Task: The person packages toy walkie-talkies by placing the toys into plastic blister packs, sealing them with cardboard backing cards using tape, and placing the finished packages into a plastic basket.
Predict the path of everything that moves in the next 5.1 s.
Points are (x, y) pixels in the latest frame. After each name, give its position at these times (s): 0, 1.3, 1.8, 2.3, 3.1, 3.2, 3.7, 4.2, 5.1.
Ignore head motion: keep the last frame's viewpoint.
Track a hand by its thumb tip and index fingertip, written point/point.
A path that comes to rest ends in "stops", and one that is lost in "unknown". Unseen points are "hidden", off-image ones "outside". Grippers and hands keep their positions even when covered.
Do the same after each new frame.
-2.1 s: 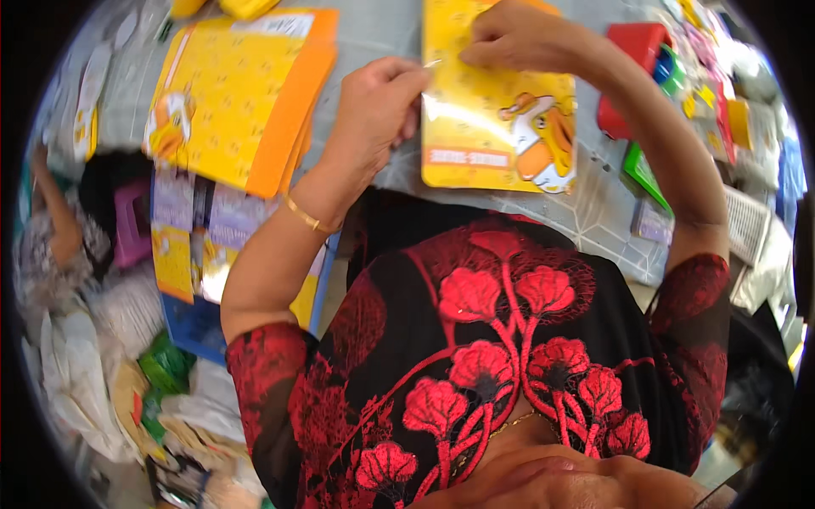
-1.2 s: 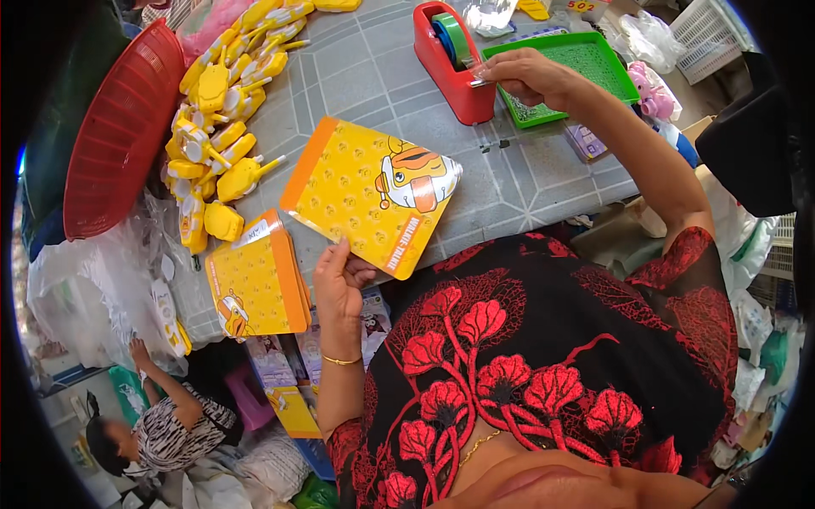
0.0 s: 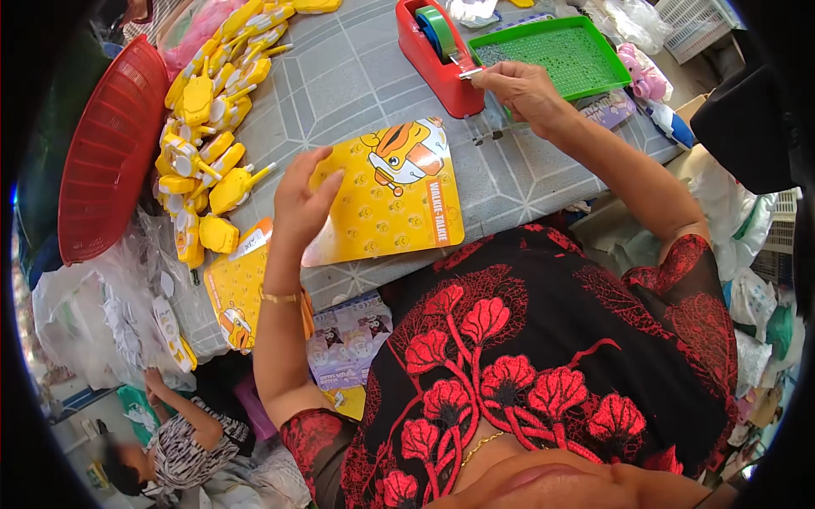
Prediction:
yellow duck-print walkie-talkie package: (379, 193) (364, 211) (389, 192) (392, 194) (385, 207) (386, 207) (384, 208) (387, 203) (379, 195)
strip of clear tape: (463, 62) (464, 72) (419, 136) (342, 201) (345, 222) (346, 223) (347, 222) (352, 217) hidden
left hand: (335, 176)/(326, 155) (311, 228)/(309, 234) (348, 236)/(351, 233) (341, 225)/(350, 215) (350, 233)/(357, 218) (350, 233)/(357, 218) (349, 231)/(354, 221) (352, 221)/(360, 218) (319, 230)/(335, 227)
right hand: (476, 76)/(478, 88) (475, 83)/(484, 93) (431, 129)/(442, 132) (359, 199)/(372, 196) (347, 223)/(362, 211) (347, 221)/(362, 210) (348, 217)/(362, 206) (348, 209)/(361, 190) (347, 117)/(349, 92)

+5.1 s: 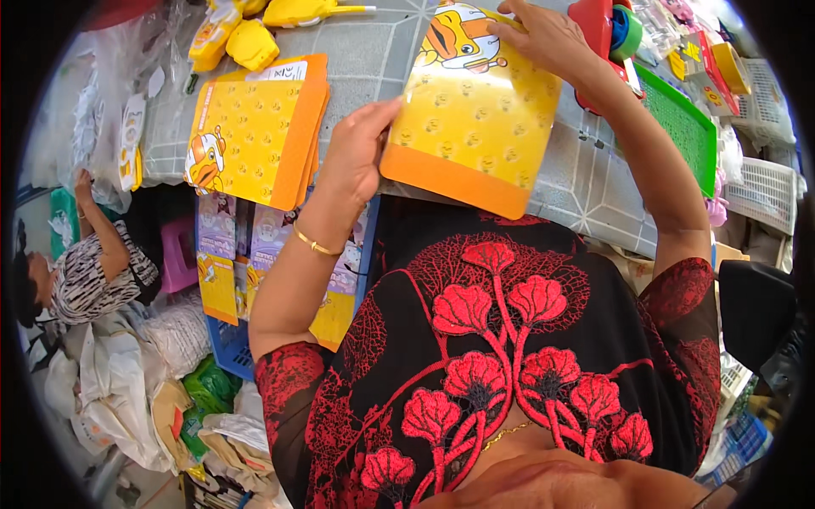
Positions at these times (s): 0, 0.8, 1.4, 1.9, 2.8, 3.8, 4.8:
yellow duck-print walkie-talkie package: (474, 108) (420, 79) (460, 61) (360, 147) (257, 344) (282, 329) (284, 277)
left hand: (396, 97)/(408, 106) (426, 148)/(413, 130) (415, 148)/(392, 99) (311, 255)/(322, 194) (284, 349)/(280, 338) (309, 345)/(304, 337) (260, 301)/(252, 311)
right hand: (499, 24)/(509, 8) (495, 70)/(500, 56) (544, 87)/(522, 70) (464, 124)/(436, 90) (447, 98)/(416, 62) (525, 90)/(504, 60) (557, 87)/(537, 64)

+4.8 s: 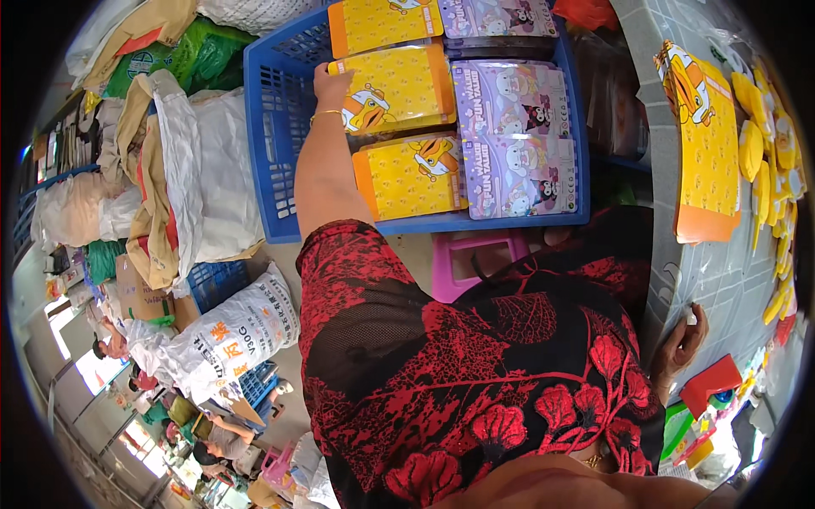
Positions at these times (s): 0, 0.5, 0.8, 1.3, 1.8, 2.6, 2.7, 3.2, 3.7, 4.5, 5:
yellow duck-print walkie-talkie package: (392, 89) (401, 96) (405, 99) (406, 98) (393, 71) (588, 234) (582, 238) (566, 188) (386, 109) (389, 93) (395, 88)
left hand: (354, 71)/(334, 65) (365, 83)/(333, 90) (359, 85)/(340, 94) (353, 94)/(347, 107) (337, 71)/(334, 79) (477, 202)/(491, 197) (480, 214)/(495, 210) (450, 156)/(459, 135) (343, 128)/(338, 115) (351, 92)/(353, 92) (366, 77)/(340, 83)
right hand: (687, 321)/(700, 306) (690, 340)/(702, 326) (693, 345)/(703, 331) (696, 344)/(705, 330) (695, 333)/(703, 318) (688, 208)/(645, 185) (694, 207)/(652, 185) (628, 228)/(625, 186) (661, 267)/(675, 237) (652, 296)/(671, 268) (680, 300)/(712, 271)

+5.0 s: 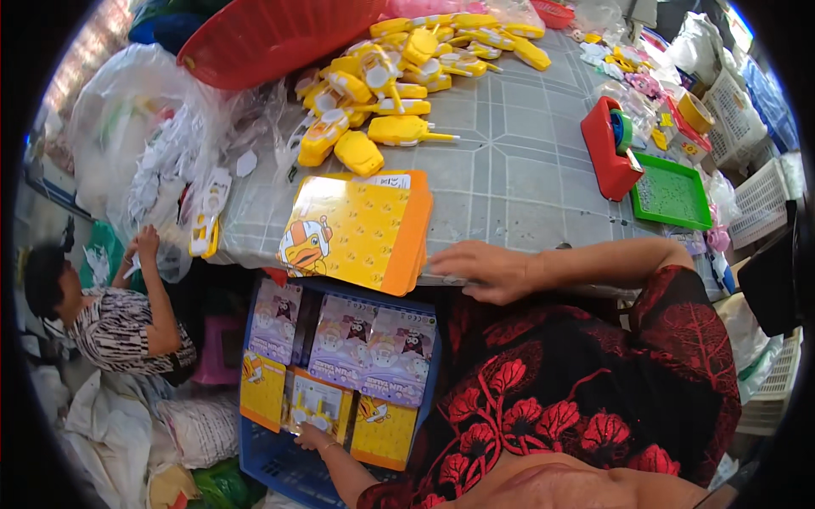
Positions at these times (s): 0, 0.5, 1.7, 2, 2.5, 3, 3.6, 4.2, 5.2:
yellow toy walkie-talkie: (522, 31) (522, 31) (522, 31) (522, 31) (522, 31) (522, 31) (533, 33) (568, 34) (570, 54)
clear plastic blister tray: (627, 107) (627, 107) (627, 107) (627, 107) (627, 107) (627, 107) (627, 107) (627, 107) (639, 88)
left hand: (300, 421)/(297, 436) (348, 348)/(314, 345) (544, 127)/(535, 122) (551, 129)/(543, 123) (551, 128)/(545, 124) (555, 131)/(548, 124) (551, 131)/(543, 125) (545, 128)/(537, 124) (544, 123)/(534, 123)
right hand: (473, 286)/(438, 264) (554, 43)/(549, 36) (552, 39)/(541, 34) (536, 38)/(525, 34) (542, 49)/(537, 44) (556, 35)/(550, 21) (532, 37)/(532, 29) (568, 31)/(576, 41) (635, 113)/(636, 114)

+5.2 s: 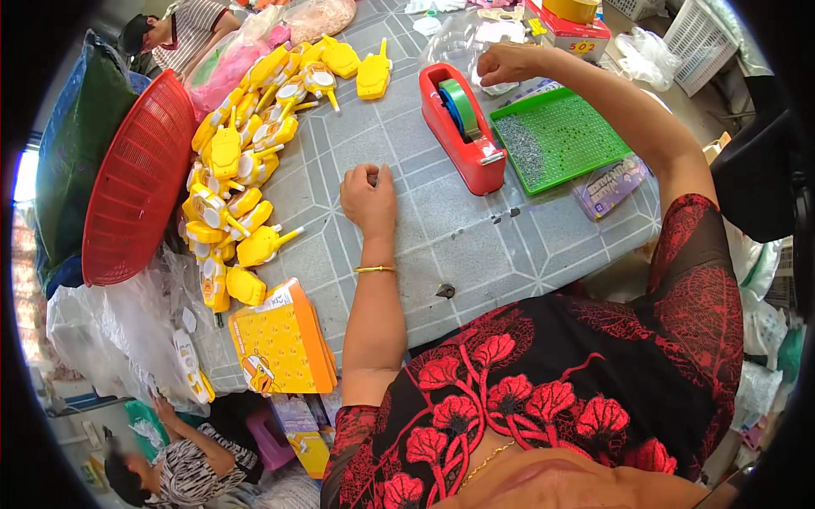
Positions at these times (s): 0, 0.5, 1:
right hand: (483, 84)/(488, 77) (485, 64)/(485, 63) (476, 8)/(478, 4)

